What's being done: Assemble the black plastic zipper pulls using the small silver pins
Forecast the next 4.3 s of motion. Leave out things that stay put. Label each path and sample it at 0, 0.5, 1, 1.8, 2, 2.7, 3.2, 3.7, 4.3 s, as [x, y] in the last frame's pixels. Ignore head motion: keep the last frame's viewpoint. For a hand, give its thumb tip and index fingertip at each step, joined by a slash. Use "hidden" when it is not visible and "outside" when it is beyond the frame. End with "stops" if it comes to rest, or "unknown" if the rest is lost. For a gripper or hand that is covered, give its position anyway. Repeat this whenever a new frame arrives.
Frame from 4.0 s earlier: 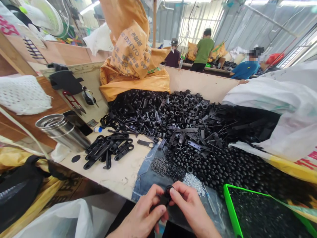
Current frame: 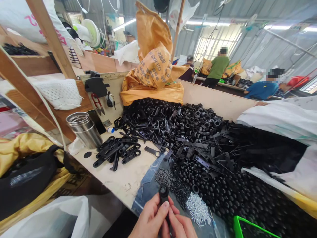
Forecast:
black plastic zipper pull: [164, 197] [164, 203] [168, 210] hidden hidden [174, 213] hidden hidden [175, 218]
small silver pin: hidden hidden hidden hidden hidden hidden hidden [203, 228] [192, 220]
left hand: [171, 201]/[173, 205] [171, 204]/[172, 212] [162, 210]/[172, 193] [227, 214]/[224, 210] [226, 212]/[224, 213] [184, 212]/[189, 212] [179, 218]/[187, 217] [182, 218]/[188, 220] [183, 220]/[187, 218]

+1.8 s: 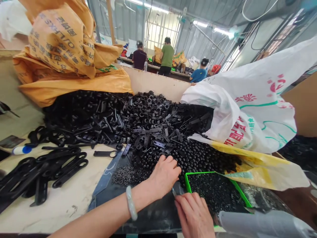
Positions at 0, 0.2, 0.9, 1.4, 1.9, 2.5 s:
small silver pin: hidden hidden hidden hidden [161, 200] [150, 201]
left hand: [178, 177]/[176, 175] [178, 176]/[176, 178] [141, 198]/[144, 196] [139, 206]/[144, 201] [140, 204]/[145, 204] [142, 205]/[145, 202]
right hand: [180, 202]/[176, 201] [177, 202]/[172, 202] [166, 192]/[165, 202] [166, 192]/[165, 200] [162, 202]/[162, 204] [153, 206]/[150, 204]

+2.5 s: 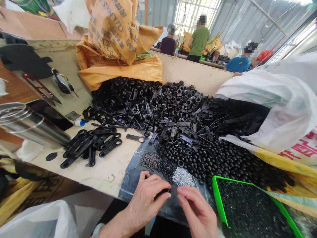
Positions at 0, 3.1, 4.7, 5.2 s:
black plastic zipper pull: [161, 194] [168, 192] hidden hidden
left hand: [169, 193]/[173, 191] [167, 192]/[169, 196] [129, 200]/[135, 192] unknown
right hand: [181, 198]/[177, 195] [187, 181]/[189, 177] unknown

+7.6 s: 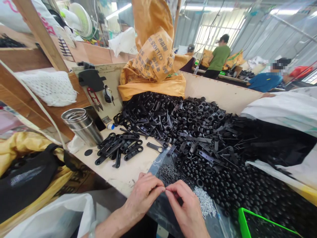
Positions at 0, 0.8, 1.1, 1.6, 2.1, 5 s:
small dark metal spring: [165, 190] hidden hidden [172, 191] [171, 194] hidden
left hand: [163, 186]/[163, 192] [158, 185]/[158, 192] [161, 186]/[159, 195] [172, 189]/[170, 197] [172, 191]/[171, 201] [157, 184]/[159, 179]
right hand: [169, 191]/[166, 195] [173, 192]/[170, 191] [170, 194]/[169, 197] [175, 194]/[172, 193] [175, 198]/[172, 196] [173, 195]/[170, 196]

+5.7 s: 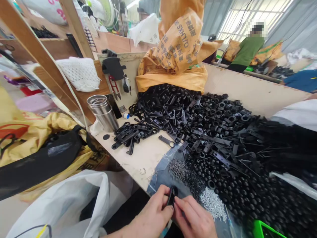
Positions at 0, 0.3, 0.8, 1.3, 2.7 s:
black plastic zipper pull: [171, 197] [171, 197] [171, 196] [169, 191] [167, 182]
left hand: [174, 208]/[175, 200] [170, 208]/[174, 200] [170, 208]/[173, 199] [174, 199]/[173, 192] [168, 185]/[171, 174]
right hand: [179, 207]/[174, 201] [179, 207]/[173, 204] [179, 200]/[175, 206] [188, 198]/[182, 199] [191, 197]/[184, 193]

